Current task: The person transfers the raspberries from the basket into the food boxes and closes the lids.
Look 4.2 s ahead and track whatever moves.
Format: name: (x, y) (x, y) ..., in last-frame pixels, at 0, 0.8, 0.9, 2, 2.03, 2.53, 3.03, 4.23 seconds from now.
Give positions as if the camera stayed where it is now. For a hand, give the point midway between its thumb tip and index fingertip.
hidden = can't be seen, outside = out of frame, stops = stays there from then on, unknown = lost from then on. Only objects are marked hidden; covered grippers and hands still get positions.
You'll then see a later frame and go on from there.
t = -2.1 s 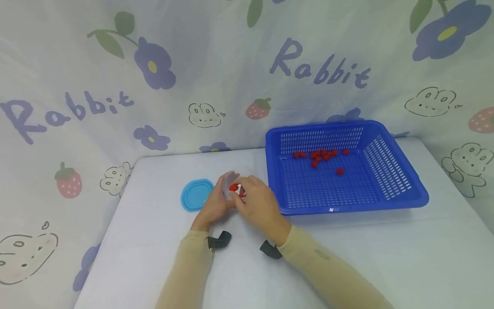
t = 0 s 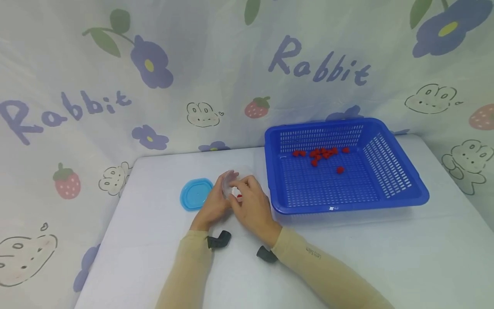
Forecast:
right hand: (221, 191) (223, 202) (228, 199) (288, 153) (289, 151) (311, 136) (326, 136) unknown

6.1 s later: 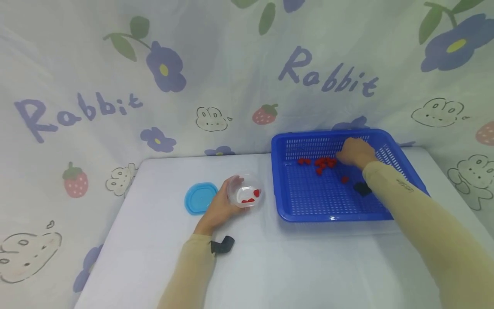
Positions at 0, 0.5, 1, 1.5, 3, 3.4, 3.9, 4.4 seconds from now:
red raspberry: hidden (343, 143) (329, 145) (319, 148) (270, 169) (259, 174) (251, 179) (245, 183)
right hand: (337, 155) (336, 151) (324, 146) (313, 150) (262, 173) (251, 178) (243, 183) (237, 187)

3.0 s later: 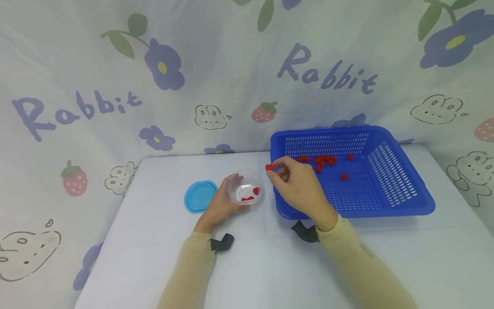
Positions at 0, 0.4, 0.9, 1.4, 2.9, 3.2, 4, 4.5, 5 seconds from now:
red raspberry: (269, 167) (259, 172) (251, 177) (245, 181) (241, 187) (242, 186) (247, 186) stops
right hand: (262, 171) (251, 176) (242, 181) (237, 185) (233, 187) (235, 188) (231, 188) stops

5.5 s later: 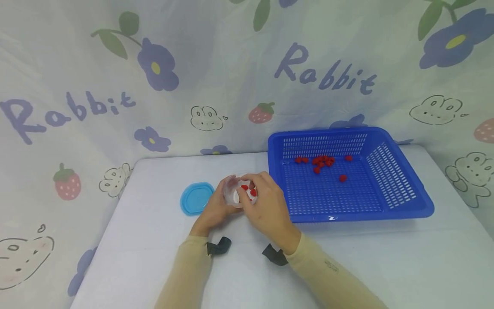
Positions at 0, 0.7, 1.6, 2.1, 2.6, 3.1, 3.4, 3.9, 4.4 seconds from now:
right hand: (232, 185) (247, 171) (275, 148) (293, 135) (299, 132) (298, 139) (297, 145) (291, 158) (293, 161)

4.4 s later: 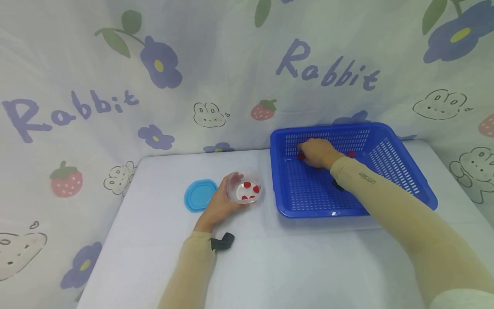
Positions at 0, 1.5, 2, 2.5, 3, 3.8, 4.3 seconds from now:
red raspberry: (301, 157) hidden (300, 145) (299, 141) (297, 142) (290, 147) (280, 156)
right hand: (295, 158) (297, 156) (293, 150) (291, 144) (290, 144) (283, 149) (272, 159)

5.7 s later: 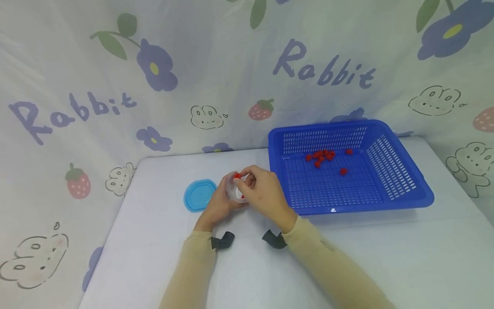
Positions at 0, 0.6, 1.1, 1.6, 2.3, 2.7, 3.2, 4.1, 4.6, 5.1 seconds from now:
red raspberry: (237, 177) (230, 179) (234, 179) (237, 179) hidden hidden hidden (248, 193) stops
right hand: (230, 179) (222, 181) (227, 181) (228, 181) (228, 182) (226, 183) (222, 184) (232, 169) (243, 158) (262, 144)

